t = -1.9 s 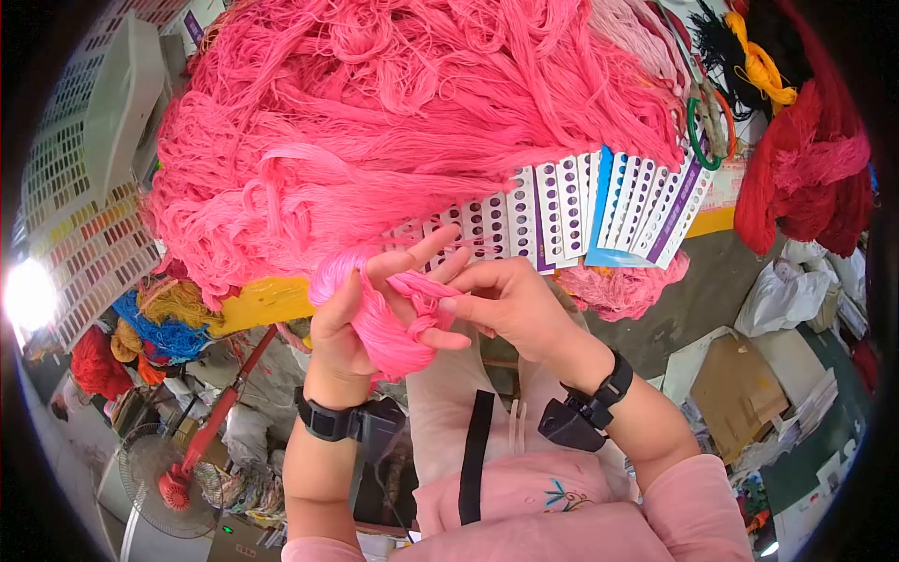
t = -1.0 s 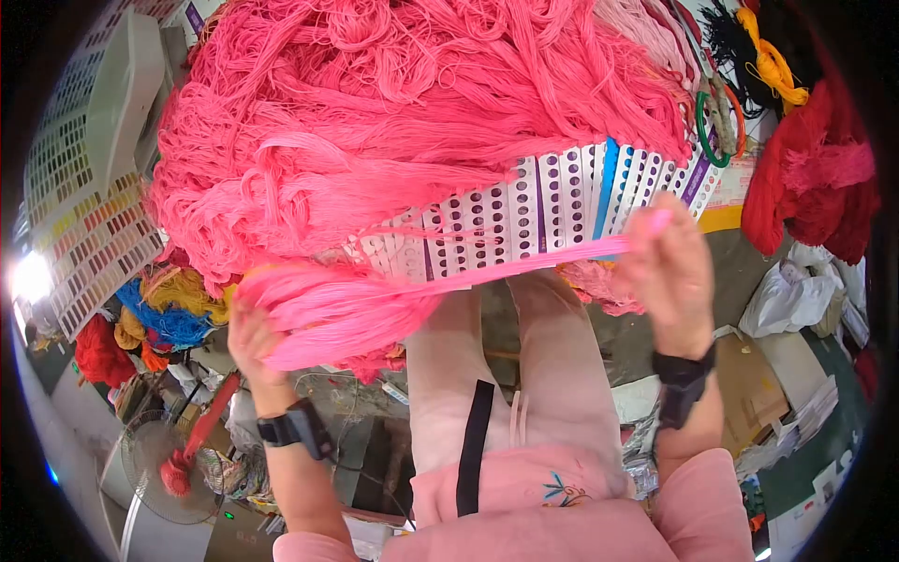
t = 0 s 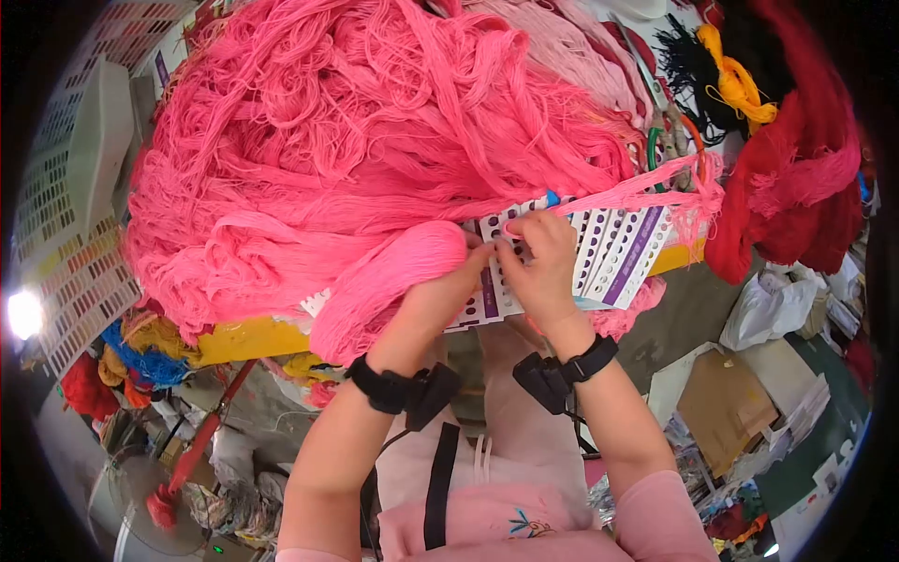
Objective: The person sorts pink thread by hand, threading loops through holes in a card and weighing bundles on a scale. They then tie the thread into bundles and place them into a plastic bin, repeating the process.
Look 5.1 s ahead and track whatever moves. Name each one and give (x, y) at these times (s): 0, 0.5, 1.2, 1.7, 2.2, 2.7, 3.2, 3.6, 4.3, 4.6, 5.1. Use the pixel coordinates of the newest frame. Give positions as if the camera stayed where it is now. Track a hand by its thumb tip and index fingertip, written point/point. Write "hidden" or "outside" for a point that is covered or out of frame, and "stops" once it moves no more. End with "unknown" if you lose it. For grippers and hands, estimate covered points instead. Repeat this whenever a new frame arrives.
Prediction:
bright pink thread skein: (400, 270) (385, 268) (364, 264) (384, 248) (274, 322) (384, 264) (247, 338) (284, 401) (297, 386) (276, 375) (411, 257)
pink thread length: (618, 194) (590, 205) (582, 214) (562, 214) (363, 250) (473, 237) (332, 266) (292, 276) hidden hidden hidden
pink thread length: hidden hidden hidden hidden hidden hidden hidden hidden (420, 358) (585, 331) (667, 204)
white and purple punched card: (496, 274) (485, 288) (485, 291) (491, 284) (491, 293) (493, 292) (484, 298) (492, 264) stops
left hand: (488, 249)/(490, 252) (466, 248)/(473, 253) (428, 257)/(445, 260) (456, 247)/(465, 256) (192, 250)/(199, 269) (449, 248)/(451, 246) (175, 286)/(194, 273) (230, 352)/(256, 349) (218, 372)/(251, 391) (180, 392)/(181, 379) (501, 242)/(504, 238)
right hand: (510, 241)/(517, 230) (482, 288)/(486, 238) (495, 258)/(493, 227) (510, 251)/(494, 234) (491, 258)/(484, 241) (497, 243)/(489, 231) (467, 267)/(473, 223) (391, 335)/(382, 318) (548, 314)/(539, 317) (820, 286)/(816, 290) (545, 228)/(550, 215)

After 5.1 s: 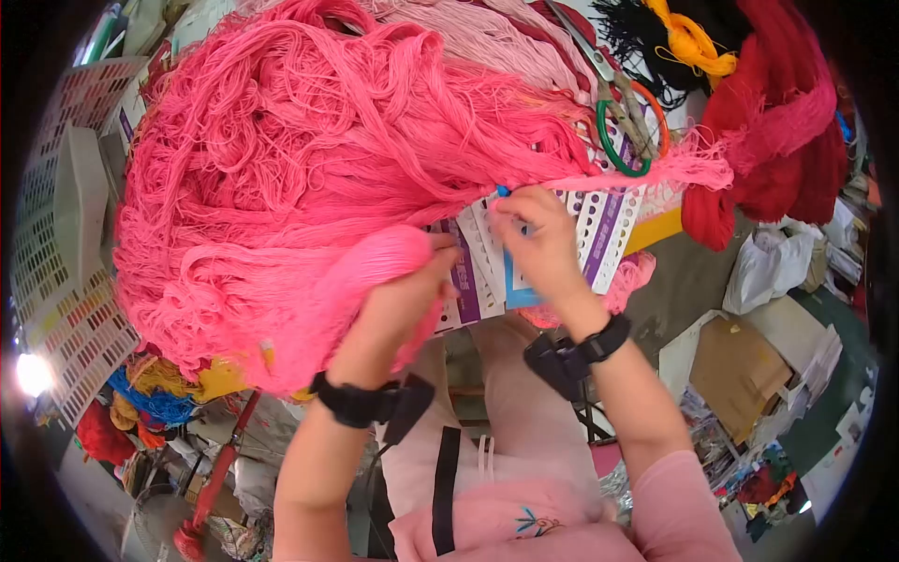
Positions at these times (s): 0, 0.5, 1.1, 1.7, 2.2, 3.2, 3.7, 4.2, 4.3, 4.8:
bright pink thread skein: (365, 274) (371, 260) (359, 258) (370, 254) (280, 353) (223, 378) (274, 428) (271, 399) (223, 417) (287, 313)
pink thread length: (618, 178) (591, 190) (570, 198) (546, 200) (349, 268) (298, 283) (252, 303) hidden hidden hidden
pink thread length: hidden hidden hidden hidden hidden hidden hidden (488, 291) (559, 204) (641, 186)
white and purple punched card: (482, 263) (460, 274) (472, 281) (472, 284) (480, 289) (464, 289) (471, 264) stops
left hand: (450, 246)/(455, 241) (440, 247)/(446, 250) (419, 244)/(422, 241) (426, 258)/(439, 248) (211, 281)/(224, 280) (121, 321)/(124, 299) (214, 385)/(229, 387) (182, 396)/(190, 383) (161, 426)/(158, 410) (350, 259)/(373, 247)
right hand: (495, 225)/(498, 210) (458, 287)/(462, 229) (467, 272)/(466, 230) (480, 252)/(470, 241) (463, 256)/(458, 244) (443, 263)/(440, 220) (361, 341)/(347, 324) (703, 241)/(693, 243) (817, 237)/(813, 230) (531, 216)/(529, 200)

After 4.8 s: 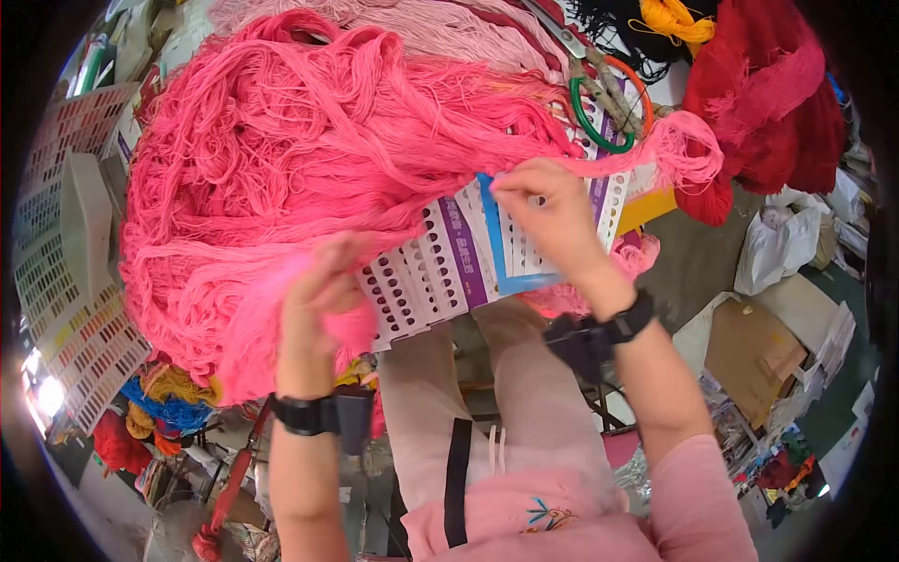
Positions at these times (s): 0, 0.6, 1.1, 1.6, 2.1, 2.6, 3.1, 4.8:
bright pink thread skein: (274, 309) (370, 248) (350, 241) (391, 242) (333, 245) (268, 315) (270, 273) (283, 288)
pink thread length: (618, 160) (581, 169) (576, 174) (578, 171) (503, 169) (352, 243) (372, 245) hidden
white and purple punched card: (480, 246) (464, 255) (479, 255) (481, 261) (491, 262) (480, 263) (487, 265) (476, 243)
left hand: (330, 256)/(352, 243) (442, 230)/(445, 229) (410, 229)/(415, 227) (453, 237)/(462, 222) (359, 228)/(376, 222) (250, 288)/(243, 265) (282, 263)/(295, 265) (316, 271)/(337, 254)
right hand: (505, 200)/(502, 184) (469, 249)/(467, 210) (474, 248)/(470, 208) (482, 221)/(476, 193) (466, 230)/(460, 215) (459, 232)/(451, 224) (451, 240)/(447, 205) (612, 181)/(608, 169)

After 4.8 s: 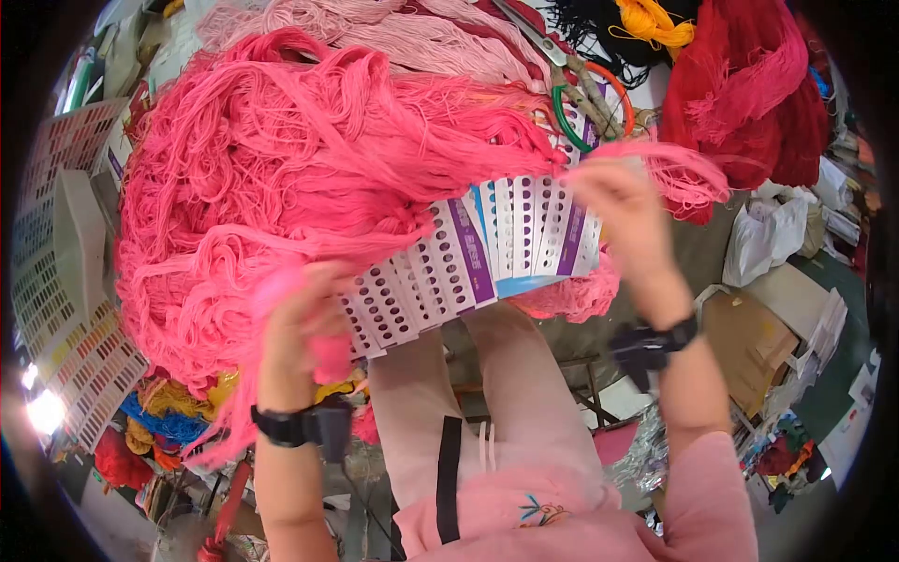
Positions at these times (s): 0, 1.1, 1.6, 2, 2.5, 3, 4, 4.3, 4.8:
bright pink thread skein: (281, 302) (373, 233) (350, 237) (378, 224) (262, 344) (357, 248) (232, 526) (238, 545) (185, 538)
pink thread length: (660, 157) (600, 167) (591, 168) (539, 174) (339, 254) (442, 219) hidden hidden hidden
white and purple punched card: (482, 239) (491, 235) (482, 242) (482, 248) (485, 258) (484, 251) hidden hidden hidden
left hand: (312, 285)/(331, 267) (438, 225)/(443, 231) (405, 242)/(423, 228) (441, 228)/(450, 232) (174, 291)/(187, 273) (395, 248)/(396, 247) (222, 550)/(219, 544) (239, 551)/(237, 539) (170, 538)/(166, 514)
right hand: (592, 189)/(588, 177) (484, 247)/(477, 207) (480, 230)/(474, 204) (480, 217)/(471, 211) (472, 234)/(463, 221) (467, 221)/(465, 201) (378, 320)/(351, 308) (181, 353)/(142, 338) (183, 540)/(186, 538)

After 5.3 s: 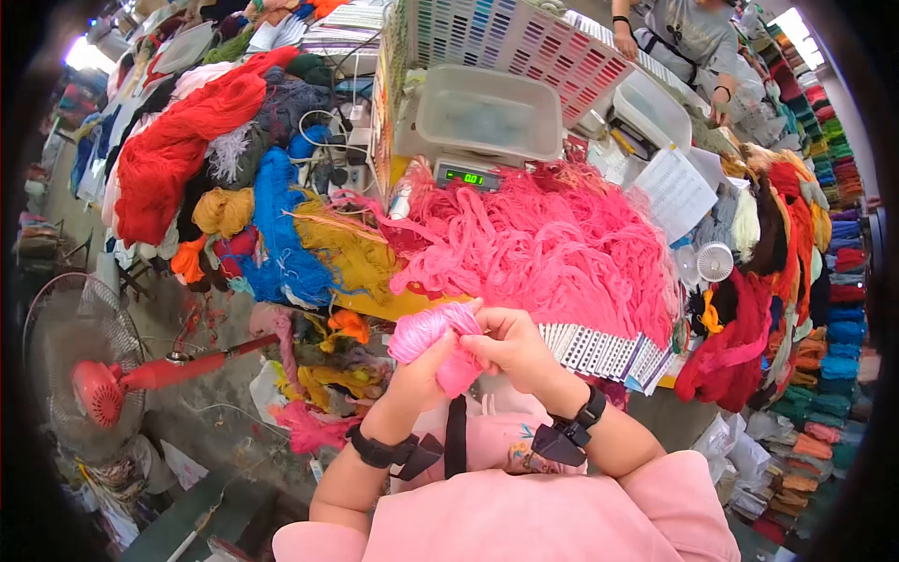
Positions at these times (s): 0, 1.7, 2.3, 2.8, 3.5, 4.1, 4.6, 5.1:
bright pink thread skein: (435, 341) hidden (237, 358) (313, 342) (355, 313) (419, 289) (434, 290) (438, 287)
pink thread length: hidden hidden (652, 225) (602, 92) (499, 118) stops

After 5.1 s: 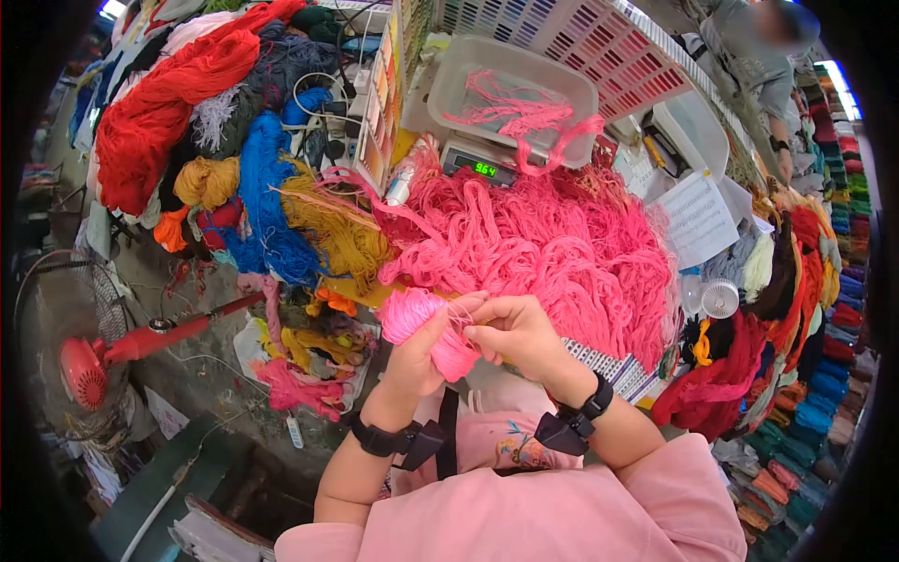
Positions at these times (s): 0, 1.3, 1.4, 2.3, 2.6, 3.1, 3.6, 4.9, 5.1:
bright pink thread skein: (424, 326) (423, 318) (425, 318) (384, 331) (373, 354) (349, 384) (378, 423) (378, 412) (382, 408)
pink thread length: (525, 118) (525, 118) (525, 118) (525, 118) (527, 111) (345, 336) (348, 426) (371, 424) (377, 419)
left hand: (442, 308)/(479, 298) (457, 308)/(465, 300) (457, 308)/(463, 300) (377, 342)/(391, 348) (358, 388)/(374, 404) (366, 386)/(383, 412) (394, 416)/(409, 438) (395, 411)/(426, 384) (408, 401)/(433, 380)
right hand: (472, 329)/(468, 330) (482, 315)/(471, 317) (478, 316)/(470, 317) (523, 227)/(523, 230) (513, 187)/(512, 188) (422, 362)/(403, 324) (445, 435)/(418, 391) (437, 419)/(424, 414) (441, 414)/(428, 407)

